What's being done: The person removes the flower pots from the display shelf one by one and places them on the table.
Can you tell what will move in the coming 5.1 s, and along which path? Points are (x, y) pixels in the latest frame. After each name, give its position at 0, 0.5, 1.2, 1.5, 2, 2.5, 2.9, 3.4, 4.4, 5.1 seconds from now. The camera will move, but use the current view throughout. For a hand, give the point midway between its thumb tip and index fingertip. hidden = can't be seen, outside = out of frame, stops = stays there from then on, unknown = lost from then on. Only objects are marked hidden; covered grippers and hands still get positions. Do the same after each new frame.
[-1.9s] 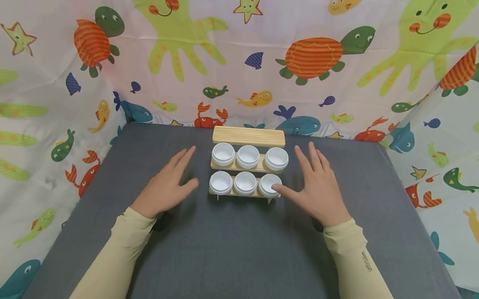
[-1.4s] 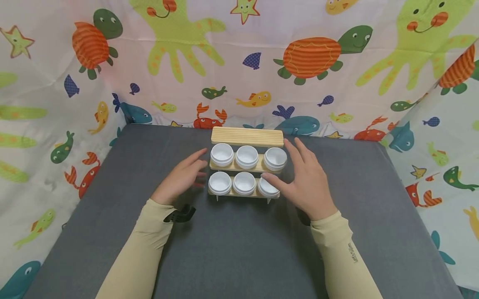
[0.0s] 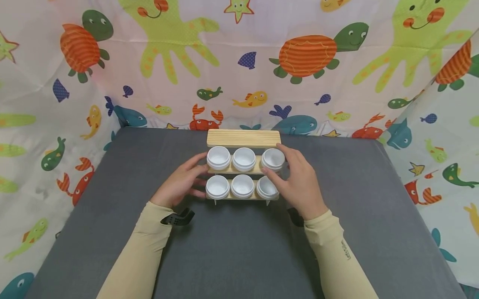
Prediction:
small white flower pot: (273, 159) (273, 159) (281, 159) (290, 157) (295, 159) (294, 162) (293, 165) (293, 167) stops
right hand: (272, 157) (272, 158) (280, 157) (289, 155) (293, 156) (293, 160) (293, 163) (293, 164) (292, 166) (295, 160)

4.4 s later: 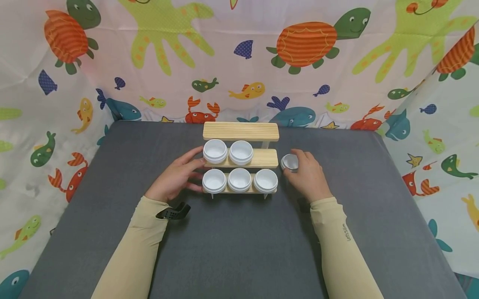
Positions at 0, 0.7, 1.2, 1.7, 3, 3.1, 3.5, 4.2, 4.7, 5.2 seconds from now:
small white flower pot: (241, 152) (241, 152) (241, 152) (241, 152) (250, 153) (253, 153) (271, 152) (300, 153) (309, 153) (314, 157)
right hand: (290, 159) (293, 153) (270, 147) (241, 152) (248, 153) (252, 153) (270, 152) (298, 152) (308, 152) (314, 156)

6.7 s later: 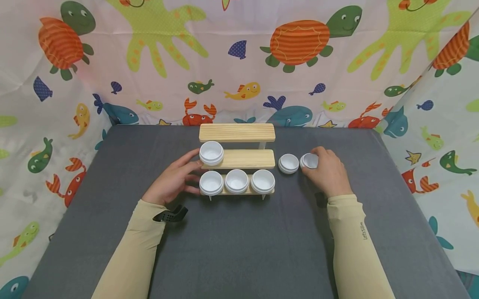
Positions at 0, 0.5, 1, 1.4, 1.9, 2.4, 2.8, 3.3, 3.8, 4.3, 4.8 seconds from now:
small white flower pot: (211, 153) (211, 153) (211, 153) (211, 153) (211, 153) (211, 153) (211, 153) (209, 153) (209, 153) (217, 153) (242, 152)
right hand: (310, 160) (310, 161) (309, 160) (309, 160) (305, 152) (264, 149) (223, 151) (208, 154) (207, 155) (218, 153) (242, 152)

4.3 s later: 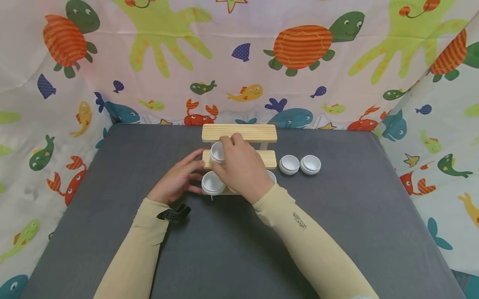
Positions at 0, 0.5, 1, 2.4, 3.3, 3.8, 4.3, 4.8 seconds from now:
small white flower pot: (219, 153) (245, 152) (270, 153) (329, 155) (333, 162) stops
right hand: (221, 153) (245, 152) (271, 151) (330, 153) (335, 160) stops

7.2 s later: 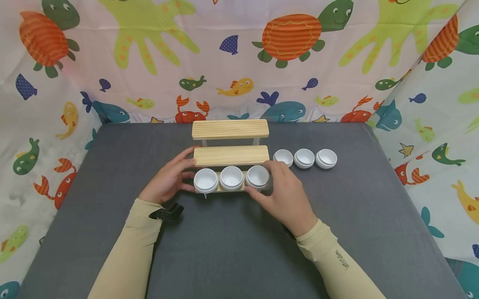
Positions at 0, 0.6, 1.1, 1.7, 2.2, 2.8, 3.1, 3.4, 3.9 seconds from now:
small white flower pot: (257, 177) (258, 177) (259, 177) (275, 173) (281, 174) (285, 178) stops
right hand: (256, 177) (255, 178) (259, 177) (273, 170) (282, 171) (286, 176) stops

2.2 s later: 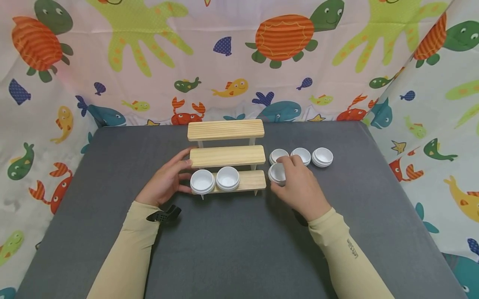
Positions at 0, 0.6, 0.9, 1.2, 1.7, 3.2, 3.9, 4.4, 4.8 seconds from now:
right hand: (278, 171) (283, 176) (283, 178) (284, 179) (283, 178) (274, 171) (226, 179) (225, 177) (233, 177)

